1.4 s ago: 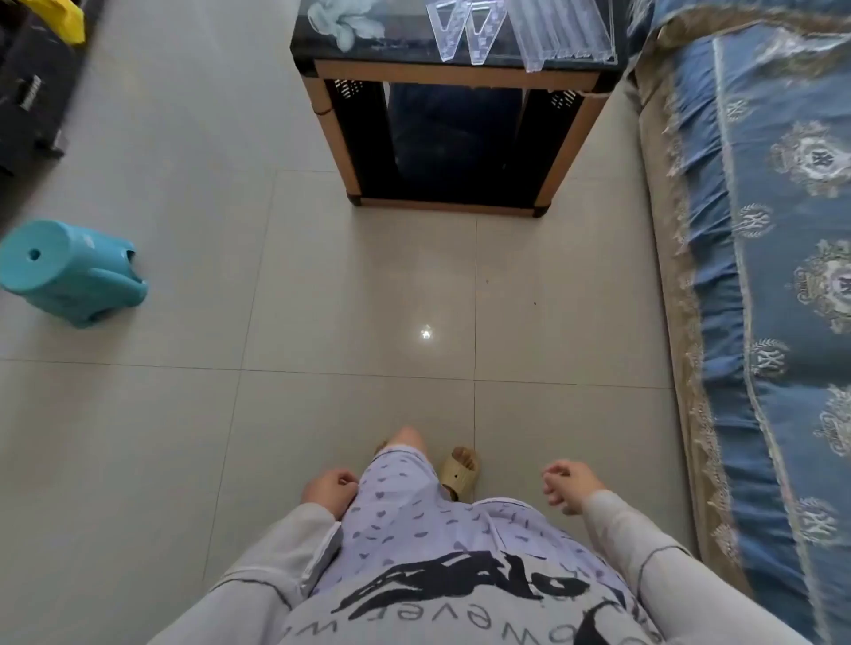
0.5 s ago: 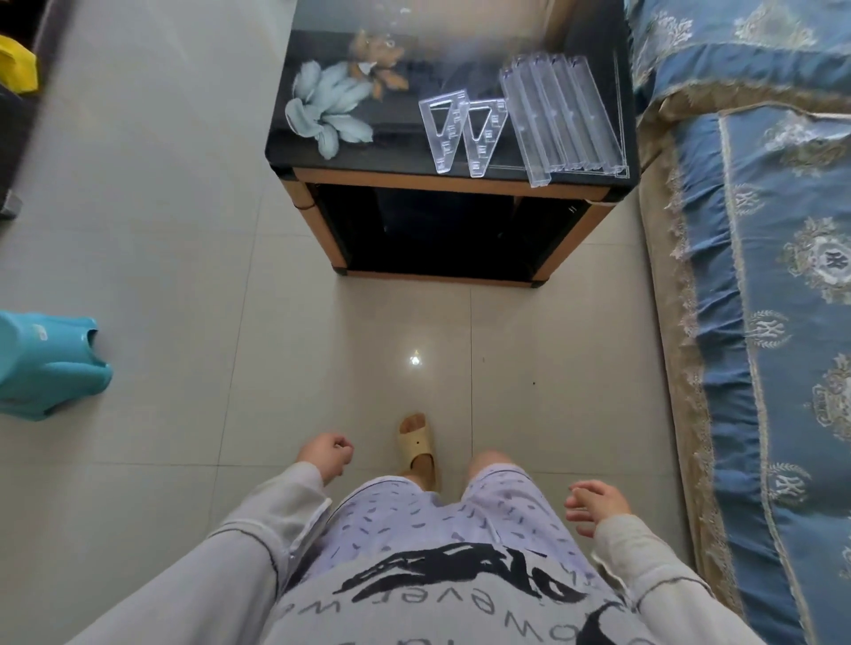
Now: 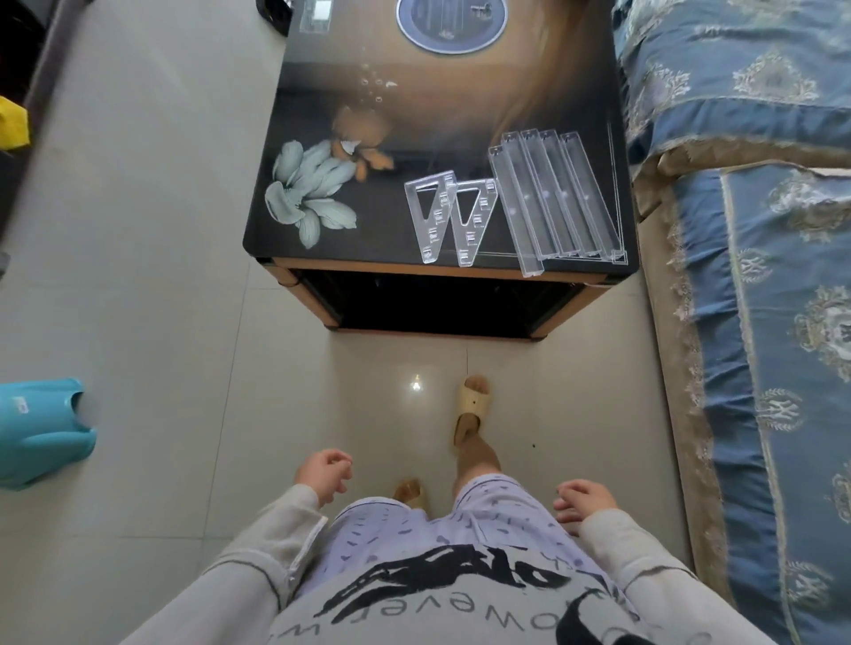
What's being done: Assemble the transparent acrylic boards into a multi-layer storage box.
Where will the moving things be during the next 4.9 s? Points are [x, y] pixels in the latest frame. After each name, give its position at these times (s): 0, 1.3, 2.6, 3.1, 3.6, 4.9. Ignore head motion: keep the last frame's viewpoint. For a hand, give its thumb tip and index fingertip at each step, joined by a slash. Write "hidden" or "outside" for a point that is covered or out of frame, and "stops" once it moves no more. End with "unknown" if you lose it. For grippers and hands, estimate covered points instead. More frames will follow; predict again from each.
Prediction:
clear triangular acrylic side panel: [431, 211] [431, 211] [421, 198] [373, 186] [356, 191] [365, 178]
long clear acrylic shelf strip: [516, 210] [516, 210] [498, 200] [462, 201] [456, 216] [448, 228]
left hand: [342, 466]/[353, 462] [410, 256]/[413, 258] [440, 216]/[419, 210] [386, 199]/[380, 194] [366, 203]/[360, 199] [363, 197]/[368, 215]
right hand: [566, 498]/[560, 497] [543, 282]/[533, 276] [492, 205]/[492, 211] [460, 206]/[462, 194] [450, 220]/[436, 205] [458, 233]/[428, 216]

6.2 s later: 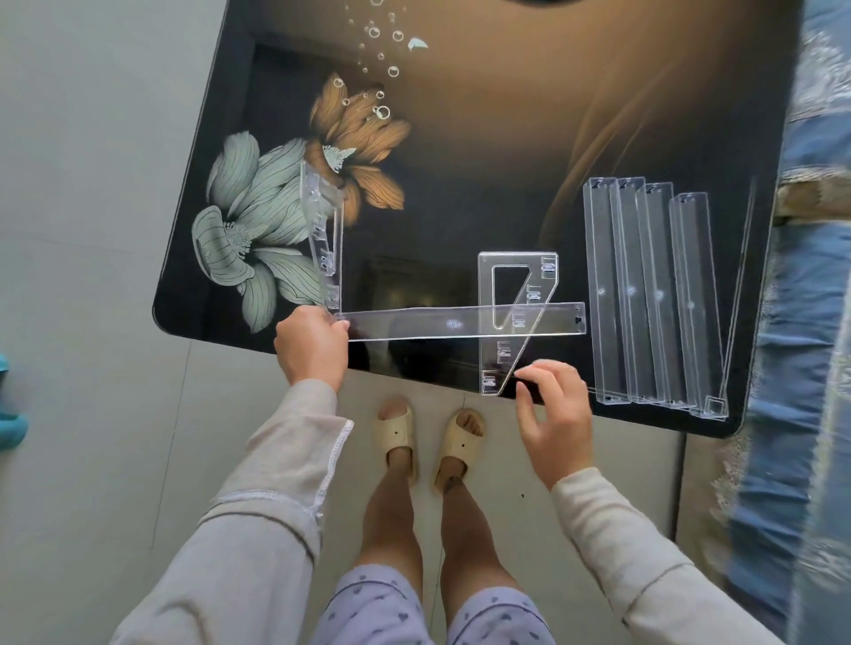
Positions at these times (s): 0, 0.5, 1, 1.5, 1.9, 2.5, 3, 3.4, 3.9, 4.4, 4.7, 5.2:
clear triangular acrylic side panel: [323, 242] [296, 233] [280, 227] [290, 224] [317, 239] [317, 239] [317, 239] [317, 239] [317, 239] [317, 239] [317, 239] [312, 224]
clear triangular acrylic side panel: [512, 311] [506, 303] [554, 303] [572, 295] [561, 294] [560, 276] stops
long clear acrylic shelf strip: [455, 323] [433, 310] [412, 313] [407, 316] [405, 316] [407, 326] [418, 336] [416, 339] [415, 339] [418, 339] stops
left hand: [341, 318]/[335, 324] [323, 311]/[322, 325] [303, 306]/[298, 315] [305, 297]/[280, 306] [473, 326]/[466, 300] [495, 344]/[500, 312] [510, 359]/[512, 329] [510, 360]/[510, 329] [505, 366]/[510, 336] [510, 371]/[515, 318] [384, 295]/[396, 278] [305, 273]/[288, 255]
right hand: [524, 378]/[519, 371] [502, 303]/[542, 310] [548, 315]/[579, 320] [569, 322]/[581, 321] [564, 315]/[566, 329] [555, 294]/[544, 312] [557, 292]/[545, 310] [557, 292]/[546, 311] [555, 293]/[548, 317] [580, 294]/[567, 317] [603, 296]/[612, 289] [596, 294]/[594, 303]

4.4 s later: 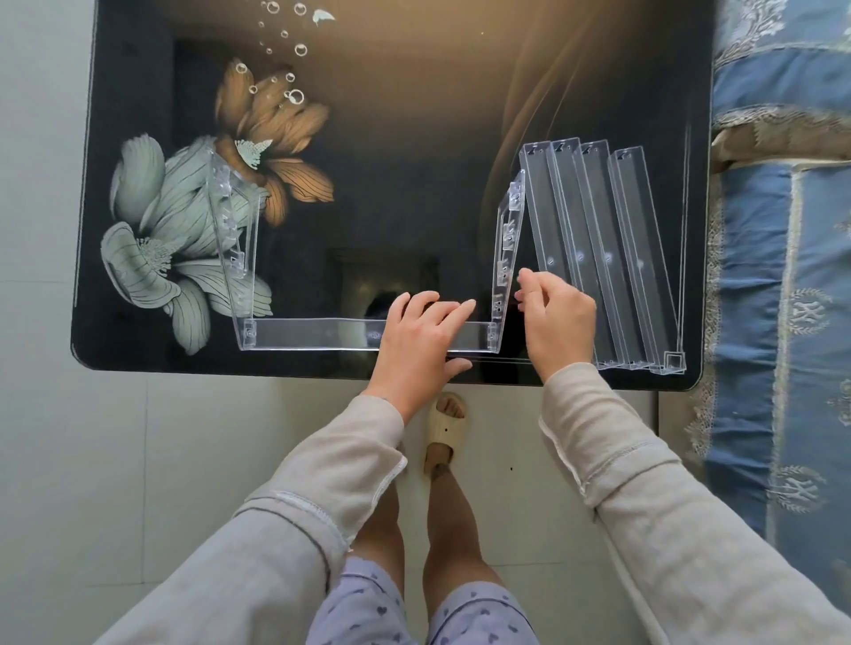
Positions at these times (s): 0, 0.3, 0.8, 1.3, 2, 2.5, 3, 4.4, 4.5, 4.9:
clear triangular acrylic side panel: [237, 246] [237, 246] [227, 230] [225, 229] [224, 226] [226, 231] [221, 227] [231, 228] stops
long clear acrylic shelf strip: [549, 253] [549, 253] [539, 252] [484, 223] [369, 300] stops
left hand: [467, 356]/[466, 301] [318, 297]/[329, 277] [230, 284]/[210, 266] [224, 328]/[238, 292] [203, 314]/[231, 283] [208, 315]/[229, 284] [232, 293]/[250, 311] [243, 283]/[241, 297] [243, 285]/[242, 300] [243, 287]/[240, 304]
right hand: [525, 268]/[517, 293] [551, 266]/[560, 258] [542, 266]/[543, 275] [477, 245]/[480, 253] [368, 321]/[344, 282] [379, 322]/[353, 284] [382, 321]/[358, 285] [507, 304]/[504, 305] [507, 301]/[507, 304] [501, 301]/[505, 304]

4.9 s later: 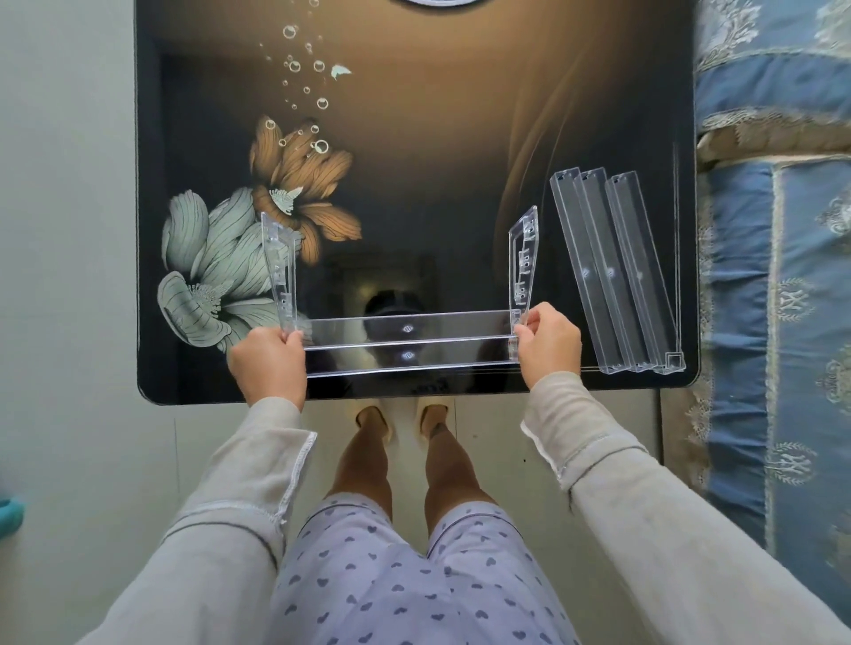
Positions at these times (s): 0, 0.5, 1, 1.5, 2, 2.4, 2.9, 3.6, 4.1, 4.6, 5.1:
long clear acrylic shelf strip: [585, 273] [582, 266] [578, 261] [421, 290] [405, 295] stops
left hand: [293, 325]/[289, 339] [295, 326]/[289, 325] [299, 331]/[291, 325] [267, 325]/[272, 282] [259, 308]/[274, 290] [258, 307]/[275, 293] [260, 301]/[278, 298] [286, 281]/[282, 298] [290, 282]/[282, 299] [289, 282]/[280, 296] [288, 287]/[285, 305]
right hand: [520, 321]/[523, 323] [581, 274]/[593, 261] [577, 266]/[579, 275] [421, 309]/[406, 253] [401, 317]/[383, 280] [398, 314]/[380, 277] [397, 311]/[378, 276] [399, 308]/[378, 270] [534, 304]/[539, 286] [532, 297]/[529, 289] [529, 296]/[528, 289]

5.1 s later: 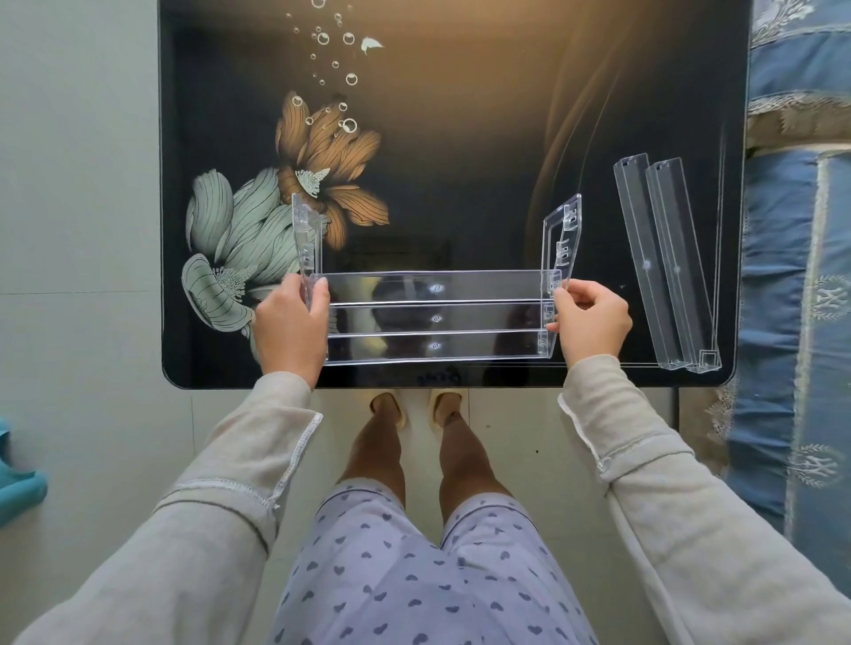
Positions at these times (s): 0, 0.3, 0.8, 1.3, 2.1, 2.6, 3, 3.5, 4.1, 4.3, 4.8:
clear triangular acrylic side panel: [310, 259] [310, 257] [310, 256] [314, 260] [332, 274] [328, 271] [331, 264] [332, 256] [332, 263] stops
clear triangular acrylic side panel: [560, 269] [563, 268] [587, 280] [587, 280] [587, 280] [587, 280] [587, 280] [587, 280] [591, 301] stops
long clear acrylic shelf strip: [436, 287] [438, 287] [456, 306] stops
long clear acrylic shelf strip: [646, 263] [646, 263] [646, 263] [636, 261] [534, 271] [464, 278] stops
left hand: [316, 274]/[312, 291] [309, 282]/[314, 292] [308, 286]/[311, 292] [313, 287]/[317, 292] [309, 293]/[326, 261] [302, 292]/[326, 262] [332, 264]/[341, 282] [329, 261]/[325, 270] stops
right hand: [564, 288]/[562, 282] [564, 286]/[556, 287] [639, 276]/[633, 277] [635, 273]/[633, 279] [541, 291]/[542, 296] [481, 297]/[482, 298] [478, 302]/[481, 299] [500, 295]/[496, 279] [598, 279]/[585, 287] stops

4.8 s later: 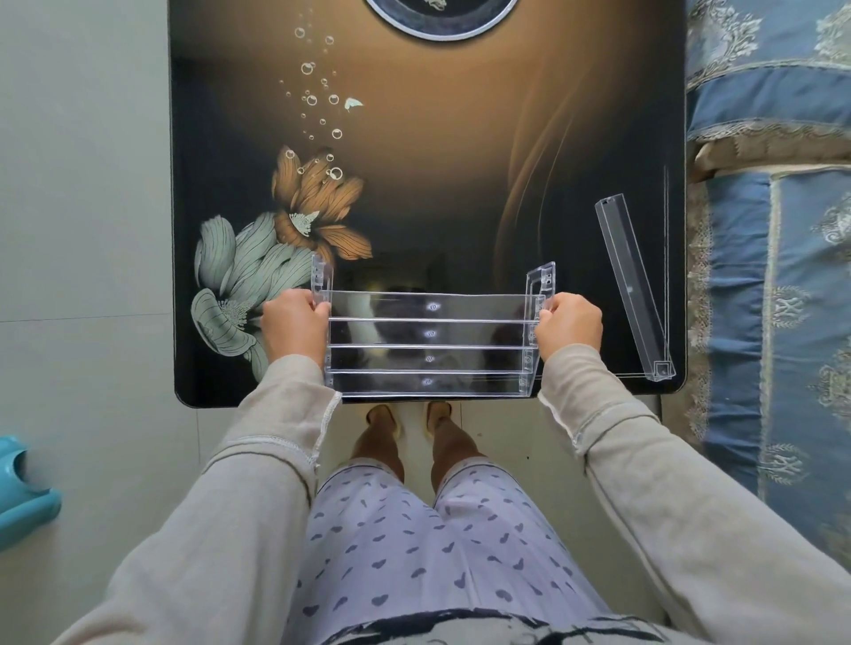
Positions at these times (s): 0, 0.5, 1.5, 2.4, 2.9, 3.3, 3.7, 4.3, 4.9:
clear triangular acrylic side panel: [323, 299] [321, 299] [326, 305] [317, 319] stops
clear triangular acrylic side panel: [537, 323] [542, 318] [531, 297] stops
long clear acrylic shelf strip: [633, 286] [633, 286] [620, 273] [438, 272] [433, 277] stops
left hand: [322, 298]/[315, 298] [322, 298]/[318, 304] [319, 304]/[318, 292] [300, 307]/[311, 278] [301, 306]/[313, 280] [297, 308]/[313, 280] [294, 304]/[311, 278] [305, 275]/[314, 279] [311, 270]/[308, 285]
right hand: [547, 308]/[546, 311] [551, 291]/[544, 306] [620, 305]/[635, 289] [459, 288]/[448, 253] [455, 292]/[443, 257] [455, 291]/[443, 254] [455, 292]/[443, 255] [459, 285]/[440, 251] [456, 286]/[442, 247]

